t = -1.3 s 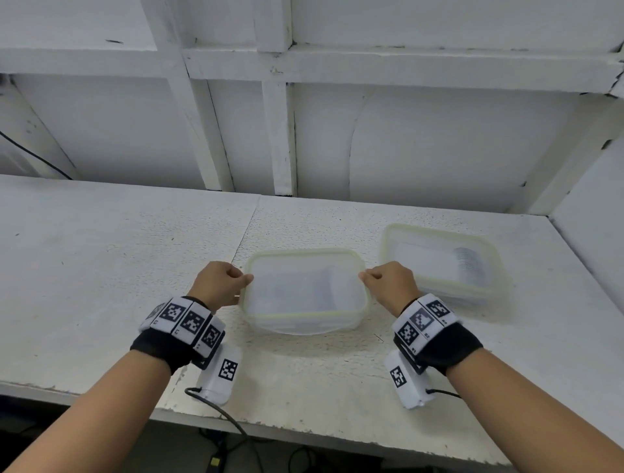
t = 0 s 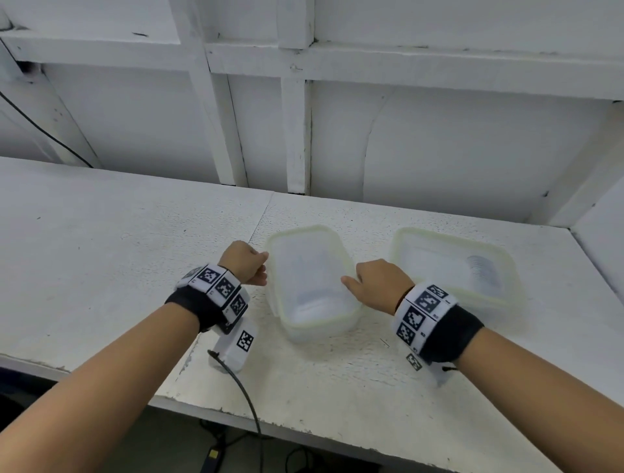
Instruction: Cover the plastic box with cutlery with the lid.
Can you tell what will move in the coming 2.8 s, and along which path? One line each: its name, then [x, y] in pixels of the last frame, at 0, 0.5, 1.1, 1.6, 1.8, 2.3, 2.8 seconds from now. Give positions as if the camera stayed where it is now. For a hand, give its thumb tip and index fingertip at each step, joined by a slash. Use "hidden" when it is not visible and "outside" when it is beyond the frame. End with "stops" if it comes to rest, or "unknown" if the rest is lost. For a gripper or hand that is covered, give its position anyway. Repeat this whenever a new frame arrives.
clear plastic box with green-rimmed lid: [311, 282] [313, 281] [312, 281] [311, 280] [313, 271] [302, 202] [299, 197]
left hand: [266, 254]/[265, 269] [277, 276]/[274, 264] [277, 275]/[276, 263] [284, 230]/[280, 226] [281, 230]/[277, 237] [256, 202]/[258, 206] [257, 195]/[259, 200]
right hand: [345, 274]/[366, 290] [344, 262]/[350, 252] [343, 266]/[345, 257] [339, 310]/[351, 294] [355, 283]/[361, 268] [337, 201]/[344, 182] [331, 194]/[333, 184]

